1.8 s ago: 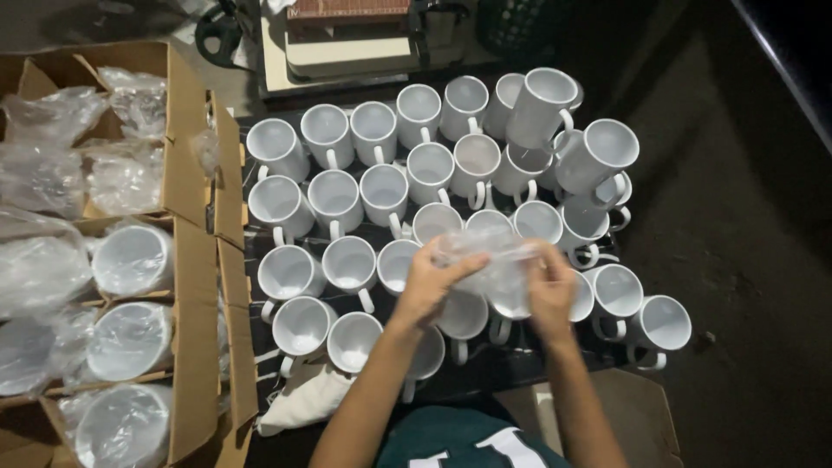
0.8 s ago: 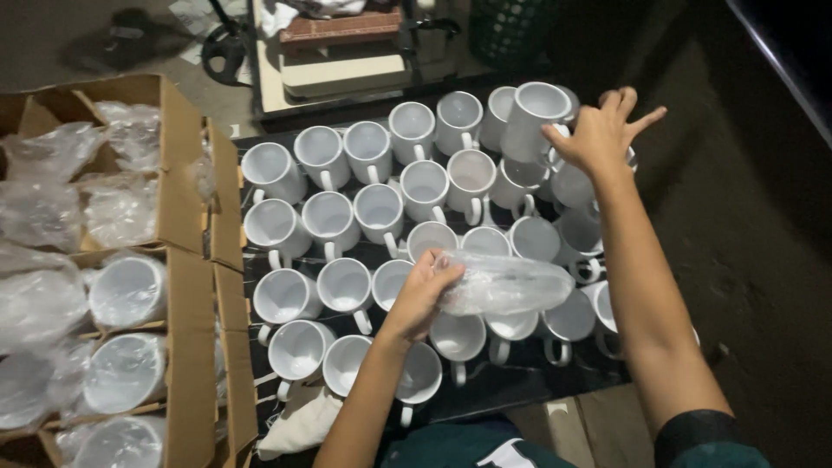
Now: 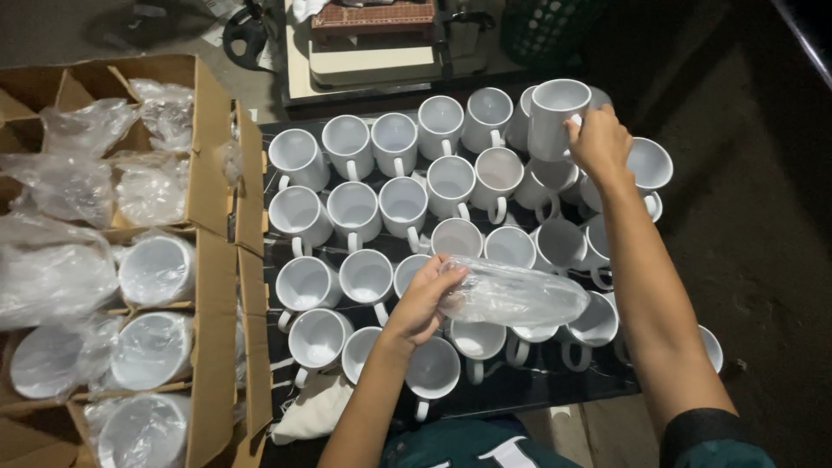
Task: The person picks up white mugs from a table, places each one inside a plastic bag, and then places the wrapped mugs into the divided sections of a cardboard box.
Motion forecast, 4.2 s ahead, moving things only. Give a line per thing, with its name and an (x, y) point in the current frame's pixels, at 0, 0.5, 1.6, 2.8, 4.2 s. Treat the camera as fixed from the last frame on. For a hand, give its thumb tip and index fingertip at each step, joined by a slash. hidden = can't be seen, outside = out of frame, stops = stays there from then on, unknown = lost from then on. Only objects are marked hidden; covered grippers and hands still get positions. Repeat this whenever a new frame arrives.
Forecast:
white mug: (555, 120) (521, 124) (469, 210) outside outside
clear plastic bag: (514, 294) (478, 255) (479, 203) (44, 286) (73, 463)
left hand: (460, 269)/(462, 264) (440, 238)/(439, 237) (453, 243)/(441, 231) (85, 418)/(68, 356) (127, 459)/outside
right hand: (566, 125)/(582, 128) (563, 137)/(572, 140) (536, 223)/(520, 226) (88, 335)/(80, 302) (14, 456)/outside

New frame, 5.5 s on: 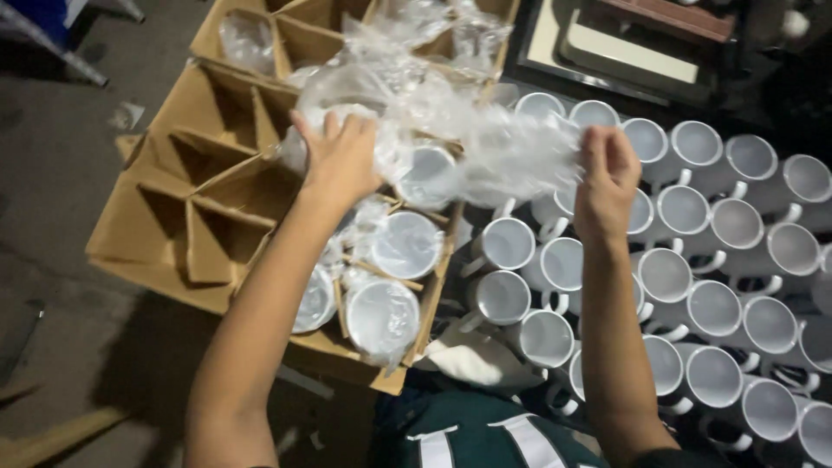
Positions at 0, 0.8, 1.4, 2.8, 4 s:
clear plastic bag: (510, 156) (770, 317) (799, 378) (769, 390) outside
left hand: (380, 175)/(378, 124) (789, 273)/(781, 253) (760, 358)/(757, 349) (746, 348)/(748, 326) (828, 376)/outside
right hand: (589, 134)/(582, 146) outside outside outside outside

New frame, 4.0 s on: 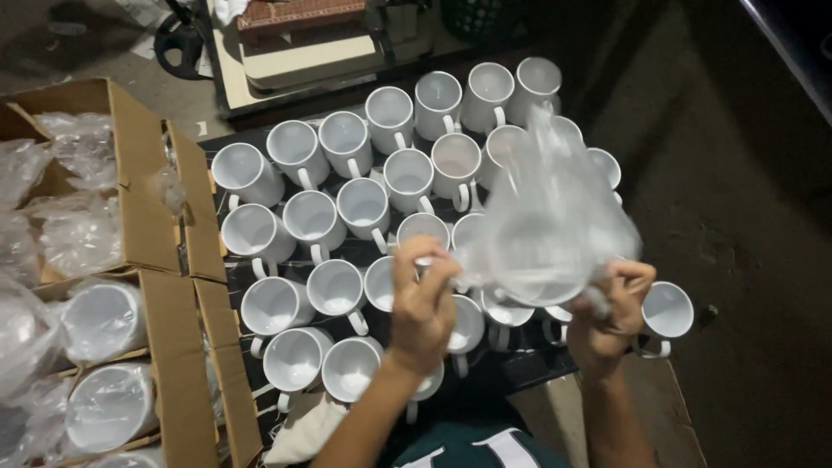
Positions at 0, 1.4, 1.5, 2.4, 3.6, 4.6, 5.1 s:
white mug: (543, 247) (206, 265) (151, 272) outside outside outside outside
clear plastic bag: (553, 214) (227, 253) (175, 259) outside outside outside outside
clear plastic bag: hidden hidden hidden hidden hidden (282, 300) (396, 284)
clear plastic bag: hidden hidden hidden hidden hidden (275, 303) (391, 281)
left hand: (446, 278)/(456, 269) (218, 399)/(232, 341) (173, 430)/(177, 377) outside outside (256, 336)/(210, 292) (353, 291)/(357, 277)
right hand: (562, 314)/(573, 305) (228, 319)/(230, 275) (183, 321)/(174, 285) outside outside (320, 243)/(285, 254) (448, 287)/(435, 266)

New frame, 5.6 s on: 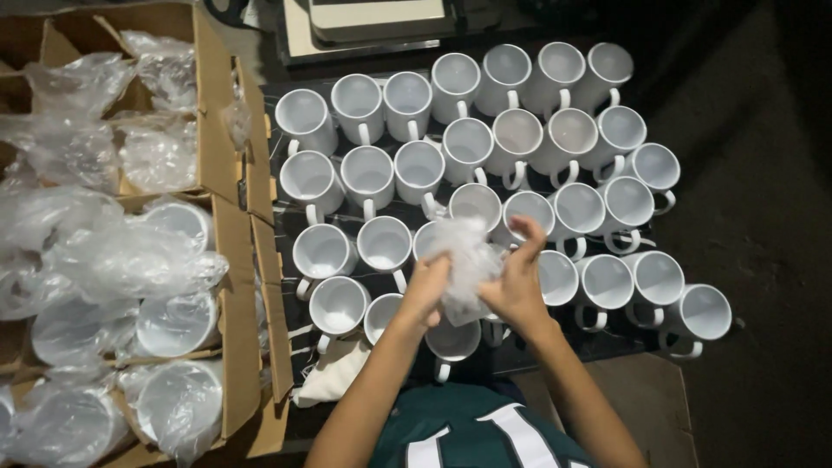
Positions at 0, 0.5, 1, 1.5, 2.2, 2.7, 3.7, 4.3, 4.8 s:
white mug: (651, 170) (651, 170) (651, 170) (651, 170) (651, 170) (651, 170) (739, 159) (608, 274) (628, 257)
clear plastic bag: (465, 270) (466, 212) (470, 247) (512, 227) (520, 272) (533, 274) (566, 202) (673, 213) (653, 235)
clear plastic bag: (460, 265) (352, 219) (313, 245) stops
left hand: (449, 259)/(461, 261) (331, 213)/(295, 203) (439, 244)/(392, 188) (463, 249)/(468, 241) (501, 250)/(504, 228) (485, 230)/(478, 224) (543, 160)/(527, 156) (644, 239)/(641, 222) (620, 224)/(603, 206)
right hand: (471, 269)/(507, 223) (479, 213)/(493, 193) (497, 222)/(489, 224) (590, 208)/(570, 205) (575, 255)/(563, 259) (704, 177)/(692, 191) (726, 205)/(724, 205) (620, 318)/(649, 301) (624, 296)/(632, 278)

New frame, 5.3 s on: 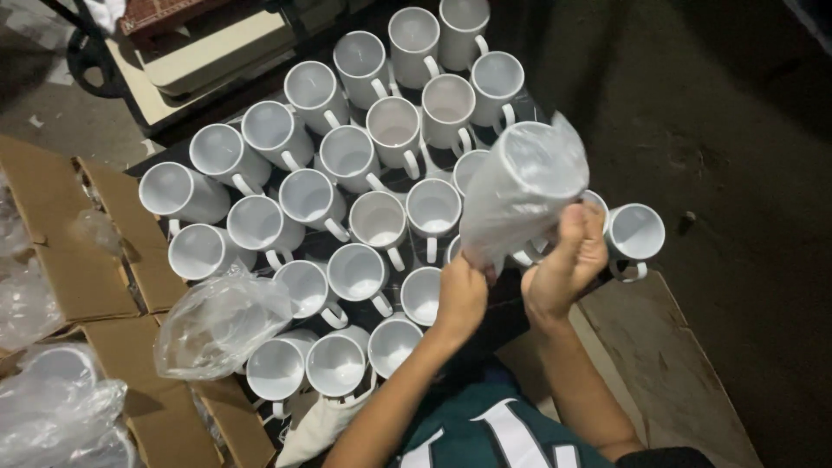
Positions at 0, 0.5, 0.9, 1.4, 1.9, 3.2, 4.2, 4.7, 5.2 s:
white mug: (524, 186) (374, 233) (194, 335) outside outside outside outside stops
clear plastic bag: (523, 189) (373, 230) (188, 330) outside outside outside outside stops
clear plastic bag: (222, 325) (222, 325) (222, 325) (222, 325) (222, 325) (222, 325) (222, 325) (222, 325) (253, 300)
clear plastic bag: (71, 419) (71, 419) (71, 419) hidden hidden hidden outside (283, 313) (314, 270)
left hand: (474, 268)/(488, 264) (350, 306)/(378, 277) (196, 466)/(200, 375) outside outside outside (38, 408)/(12, 405) (313, 352)/(306, 327) (222, 310)/(198, 311)
right hand: (570, 214)/(549, 222) (400, 239)/(391, 221) (230, 356)/(220, 322) outside outside outside (350, 330)/(338, 310) (320, 303)/(308, 271) (338, 237)/(344, 211)

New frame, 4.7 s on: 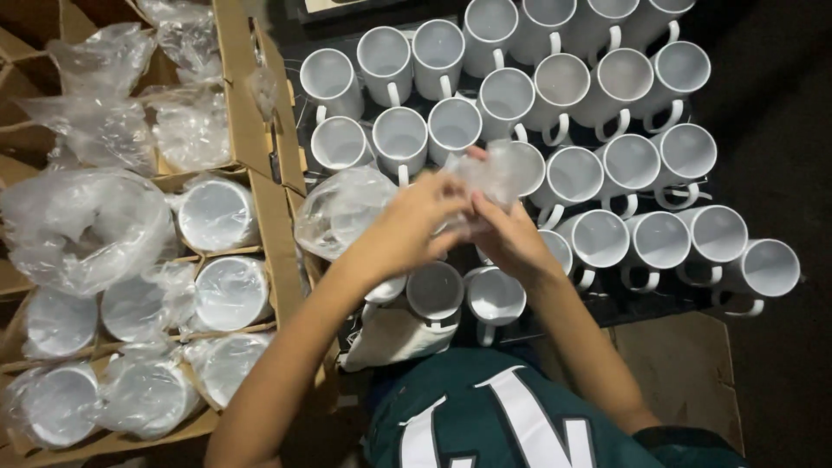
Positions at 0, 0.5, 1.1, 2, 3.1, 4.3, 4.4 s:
white mug: (767, 270) (767, 270) (767, 270) (783, 321) (670, 213) (473, 211) (502, 206)
clear plastic bag: (343, 212) (386, 186) (652, 225) (672, 222) (732, 211) (464, 222) (493, 217)
clear plastic bag: (481, 185) (474, 172) (550, 210) stops
left hand: (467, 238)/(470, 213) (367, 180)/(345, 173) (609, 240)/(583, 218) (604, 206)/(597, 177) (646, 270)/(648, 255) (530, 375)/(534, 328) (508, 353)/(515, 339)
right hand: (480, 200)/(466, 171) (481, 158)/(497, 136) outside outside (728, 256)/(710, 238) (517, 248)/(521, 232) (552, 252)/(549, 222)

